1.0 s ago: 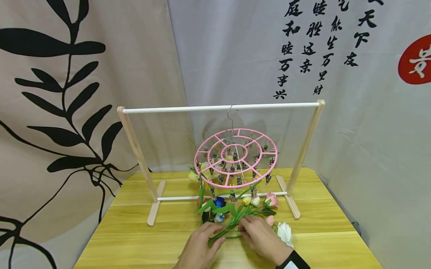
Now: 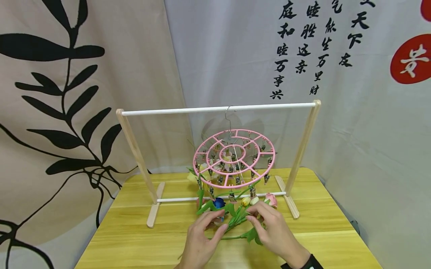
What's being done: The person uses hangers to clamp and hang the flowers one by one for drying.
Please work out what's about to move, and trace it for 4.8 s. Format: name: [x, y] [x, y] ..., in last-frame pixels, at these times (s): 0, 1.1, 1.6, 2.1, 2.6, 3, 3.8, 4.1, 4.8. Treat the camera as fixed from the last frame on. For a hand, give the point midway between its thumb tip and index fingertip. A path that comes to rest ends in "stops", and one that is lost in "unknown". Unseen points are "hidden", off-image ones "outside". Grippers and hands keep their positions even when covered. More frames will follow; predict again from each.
white flower: hidden [268, 237] [266, 235] [259, 231] [250, 230] [246, 229] [235, 229] [231, 230] [226, 228]
left hand: [224, 218] [252, 204] [251, 199] [245, 198] [236, 196] [235, 191] [229, 193] [226, 194] [222, 195]
right hand: [244, 217] [260, 204] [261, 201] [258, 200] [251, 200] [248, 199] [241, 199] [237, 201] [229, 202]

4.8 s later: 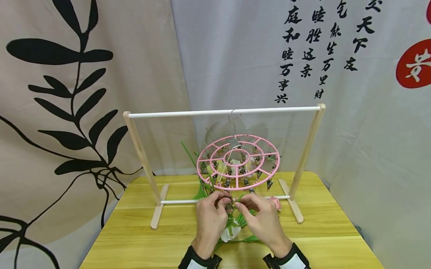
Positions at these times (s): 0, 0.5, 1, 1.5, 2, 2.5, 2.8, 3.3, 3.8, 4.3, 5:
white flower: [230, 231] [224, 230] [234, 226] [237, 222] [230, 214] [218, 209] [209, 207] [204, 196] stops
left hand: [226, 197] [226, 197] [227, 195] [227, 196] [216, 192] [204, 187] [198, 184] [190, 177] [189, 173] [190, 174] [196, 217]
right hand: [234, 204] [233, 202] [234, 202] [235, 204] [239, 211] [243, 217] [242, 221] [239, 227] [231, 234] [231, 238] [227, 234]

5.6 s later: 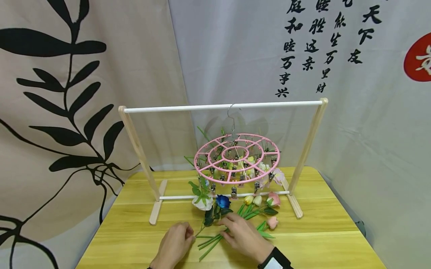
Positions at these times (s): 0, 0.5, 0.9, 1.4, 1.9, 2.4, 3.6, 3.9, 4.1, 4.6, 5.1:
blue rose: [223, 202] [222, 202] [226, 202] [231, 205] [236, 217] [238, 222] [244, 226] [244, 230] [242, 234] [234, 238] [231, 236]
left hand: [191, 236] [188, 241] [189, 234] [193, 227] [195, 220] [204, 209] [209, 195] [212, 190] [215, 189] [219, 190] [219, 193]
right hand: [216, 229] [213, 230] [213, 226] [219, 222] [227, 218] [223, 217] [230, 211] [236, 206] [239, 203] [240, 201] [236, 200]

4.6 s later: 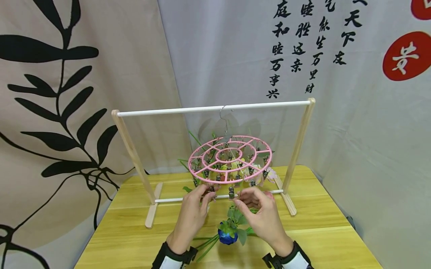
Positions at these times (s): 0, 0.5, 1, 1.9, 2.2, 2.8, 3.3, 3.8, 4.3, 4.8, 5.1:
blue rose: [228, 235] [221, 234] [219, 229] [218, 225] [214, 225] [204, 225] [204, 219] [200, 216] [195, 207] stops
left hand: [213, 190] [213, 193] [215, 194] [215, 194] [215, 195] [214, 194] [211, 191] [204, 187] [192, 188] [190, 211] [199, 222]
right hand: [234, 199] [230, 199] [229, 199] [225, 199] [223, 199] [220, 198] [221, 201] [226, 214] [234, 218] [235, 222] [233, 226]

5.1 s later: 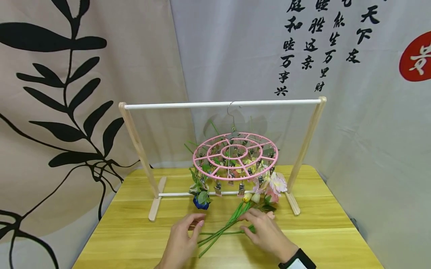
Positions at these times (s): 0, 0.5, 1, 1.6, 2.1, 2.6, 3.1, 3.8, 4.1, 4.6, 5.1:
pink tulip: [271, 215] [271, 215] [271, 215] [273, 222] [280, 220] [287, 217] hidden hidden hidden [254, 233] [249, 229]
left hand: [203, 219] [216, 230] [225, 234] [228, 233] [220, 227] [210, 220] [204, 210] [209, 206] [218, 201] [227, 197] [227, 198]
right hand: [237, 224] [238, 231] [239, 234] [240, 234] [242, 228] [245, 224] [245, 222] [240, 220] [238, 214] [236, 212] [240, 206]

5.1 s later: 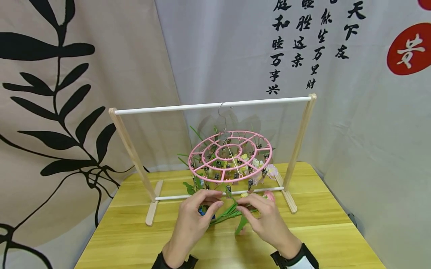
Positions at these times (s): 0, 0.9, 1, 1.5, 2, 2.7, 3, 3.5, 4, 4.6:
pink tulip: [242, 230] [233, 216] [233, 216] [232, 215] [232, 217] [231, 224] [227, 223] [222, 218] [213, 216] hidden
left hand: [220, 200] [228, 190] [228, 189] [228, 191] [226, 194] [225, 194] [223, 195] [224, 191] [214, 187] [203, 184]
right hand: [234, 207] [241, 196] [240, 196] [238, 195] [236, 196] [233, 196] [232, 195] [232, 195] [230, 206] [234, 217]

